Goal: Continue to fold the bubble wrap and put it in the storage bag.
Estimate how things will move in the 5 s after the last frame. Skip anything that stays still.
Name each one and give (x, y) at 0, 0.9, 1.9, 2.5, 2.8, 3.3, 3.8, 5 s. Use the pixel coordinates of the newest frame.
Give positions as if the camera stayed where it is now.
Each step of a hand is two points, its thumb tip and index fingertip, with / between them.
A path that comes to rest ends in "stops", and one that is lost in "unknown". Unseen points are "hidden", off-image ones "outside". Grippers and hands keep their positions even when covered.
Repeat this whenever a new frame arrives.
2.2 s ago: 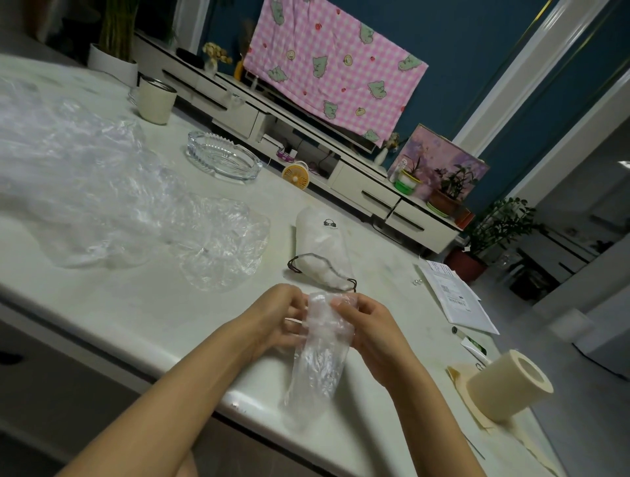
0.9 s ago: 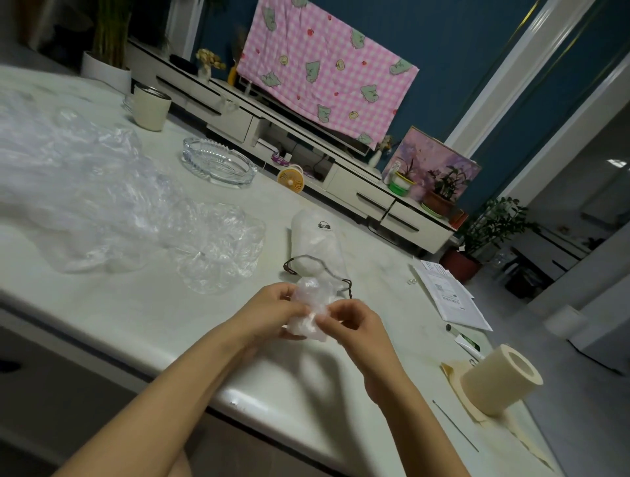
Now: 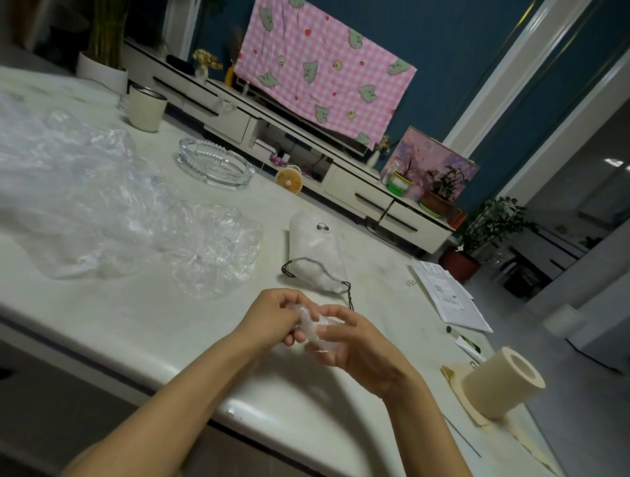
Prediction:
clear plastic wrap piece: (315, 328) (312, 317) (320, 294) (350, 285) hidden hidden hidden hidden
clear plastic wrap piece: (215, 258) (215, 258) (215, 258) (215, 258) (215, 258) (215, 258) (215, 258) (223, 247)
white drawstring storage bag: (316, 253) (316, 253) (317, 249) (330, 266) (321, 262) (301, 256) (307, 259) (318, 253)
left hand: (294, 316)/(313, 321) (306, 291)/(309, 300) (291, 293)/(311, 257) (337, 280)/(347, 267) (312, 277)/(323, 257) (305, 272)/(303, 261) (290, 266)/(293, 264) (216, 275)/(220, 278)
right hand: (314, 331)/(310, 315) (311, 319)/(301, 312) (323, 294)/(328, 292) (343, 277)/(357, 270) (332, 268)/(338, 257) (310, 280)/(313, 267) (338, 286)/(339, 281) (285, 312)/(279, 296)

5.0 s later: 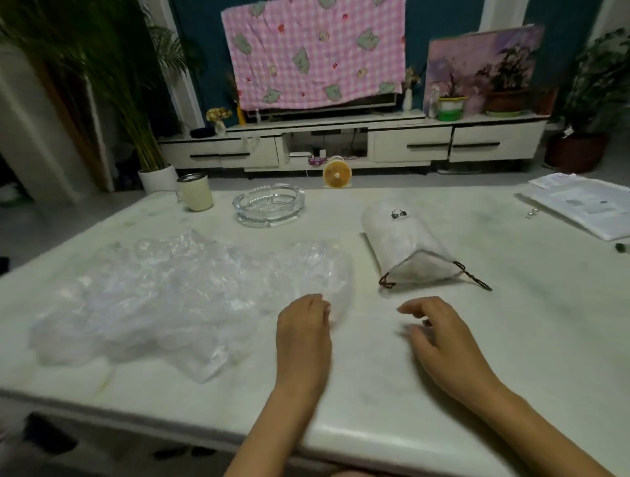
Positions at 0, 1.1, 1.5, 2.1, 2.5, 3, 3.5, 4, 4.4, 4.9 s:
clear plastic wrap piece: (315, 285) (399, 377) (407, 344) (401, 390) (403, 397) (419, 365) (393, 344) (398, 347) (424, 393) (397, 362)
left hand: (323, 316)/(328, 317) (370, 321)/(358, 341) (337, 304)/(342, 340) (406, 360)/(377, 316) (400, 370)/(378, 325) (390, 407)/(387, 403) (335, 319)/(336, 358) (344, 320)/(329, 345) (391, 309)/(371, 311) (391, 290)/(389, 290)
right hand: (408, 325)/(394, 312) (437, 347)/(456, 340) (473, 297)/(479, 308) (397, 352)/(393, 311) (413, 362)/(403, 320) (471, 380)/(459, 366) (436, 306)/(458, 335) (462, 309)/(474, 311) (375, 333)/(366, 313) (404, 296)/(396, 287)

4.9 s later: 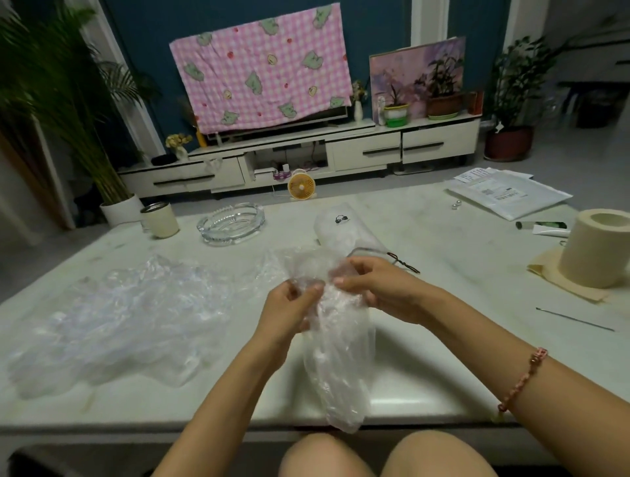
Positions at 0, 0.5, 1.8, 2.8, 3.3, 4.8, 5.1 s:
clear plastic wrap piece: (337, 339) (340, 356) (344, 313) (346, 332) (345, 316) (360, 265) hidden
left hand: (323, 283)/(324, 284) (332, 313)/(345, 310) (327, 323)/(334, 303) (326, 322)/(335, 318) (328, 286)/(363, 299) (344, 261)/(344, 243) (350, 259)/(351, 254)
right hand: (333, 286)/(326, 280) (359, 285)/(328, 286) (338, 316)/(340, 283) (335, 325)/(341, 331) (341, 314)/(333, 305) (369, 261)/(365, 244) (357, 247)/(355, 232)

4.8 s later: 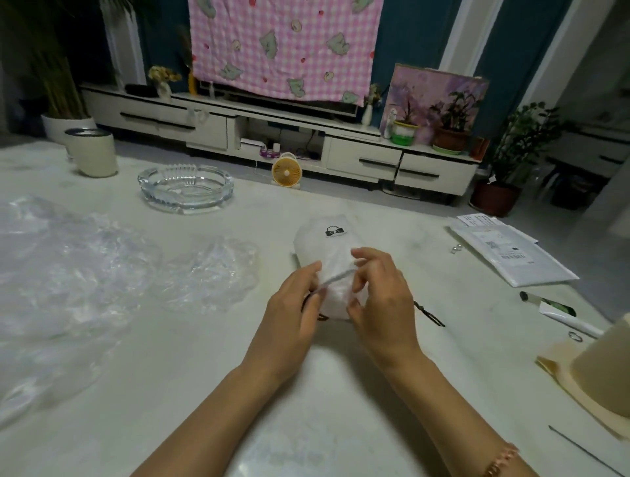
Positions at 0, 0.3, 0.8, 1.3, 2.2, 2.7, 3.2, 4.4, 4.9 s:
clear plastic wrap piece: (212, 273) (212, 273) (212, 273) (238, 426) (288, 446) (253, 462) (256, 476) (268, 424) (282, 373)
white drawstring storage bag: (332, 262) (309, 242) (327, 249) stops
left hand: (319, 286)/(325, 260) (327, 285)/(329, 276) (218, 291)/(233, 280) outside (260, 419)/(242, 386) (277, 427)/(241, 347) outside (254, 349)/(208, 375) (211, 254)/(218, 276)
right hand: (351, 293)/(354, 272) (337, 267)/(341, 246) (325, 286)/(332, 242) (280, 424)/(256, 401) (378, 442)/(373, 442) (258, 437)/(270, 360) outside/(289, 421) (310, 330)/(309, 318) (261, 323)/(265, 336)

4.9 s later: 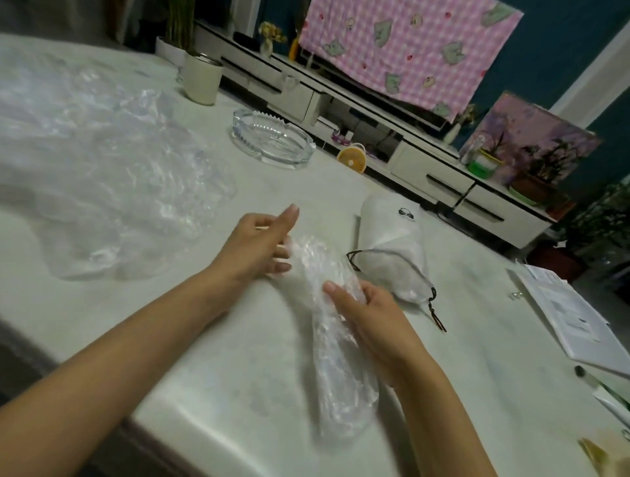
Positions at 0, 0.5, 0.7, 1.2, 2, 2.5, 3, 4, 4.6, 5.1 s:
clear plastic wrap piece: (337, 339) (316, 337) (308, 335) (288, 295) (323, 285) (328, 292) (326, 304) (333, 320) (337, 290) (354, 291)
left hand: (303, 201)/(295, 226) (324, 272)/(329, 277) (332, 258)/(339, 282) (313, 274)/(328, 277) (328, 288)/(330, 275) (322, 288)/(328, 270) (319, 286)/(334, 290) (322, 285)/(337, 285) (343, 297)/(336, 285) (354, 277)/(346, 289)
right hand: (321, 286)/(318, 300) (331, 285)/(323, 272) (342, 291)/(327, 283) (306, 312)/(292, 253) (322, 286)/(329, 316) (328, 299)/(326, 287) (320, 312)/(314, 294) (331, 320)/(335, 324) (336, 281)/(322, 279) (357, 294)/(379, 278)

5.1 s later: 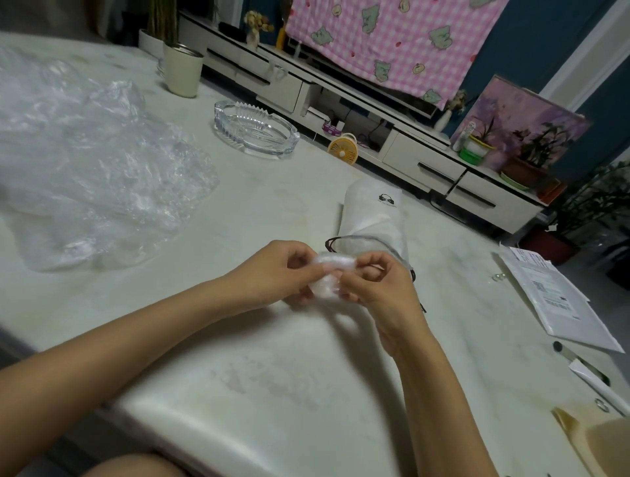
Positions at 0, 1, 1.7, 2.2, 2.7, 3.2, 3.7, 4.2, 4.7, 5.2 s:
clear plastic wrap piece: (332, 274) (371, 249) hidden hidden hidden hidden hidden hidden hidden hidden
clear plastic wrap piece: hidden hidden (85, 222) (71, 203) (234, 331) (259, 365) (299, 359) (292, 424) (294, 408) (310, 399)
left hand: (331, 261)/(324, 273) (352, 250)/(352, 249) (159, 282)/(179, 270) (40, 288)/(83, 255) (191, 305)/(217, 271) outside/(260, 348) (242, 290)/(251, 303) (316, 379)/(317, 304) (300, 423)/(304, 313) (271, 406)/(267, 402)
right hand: (335, 278)/(355, 261) (376, 249)/(387, 231) (190, 246)/(203, 209) (151, 237)/(150, 235) (331, 361)/(309, 352) (250, 444)/(277, 359) (380, 315)/(374, 328) (296, 353)/(301, 308) (326, 411)/(335, 334) (305, 469)/(322, 405)

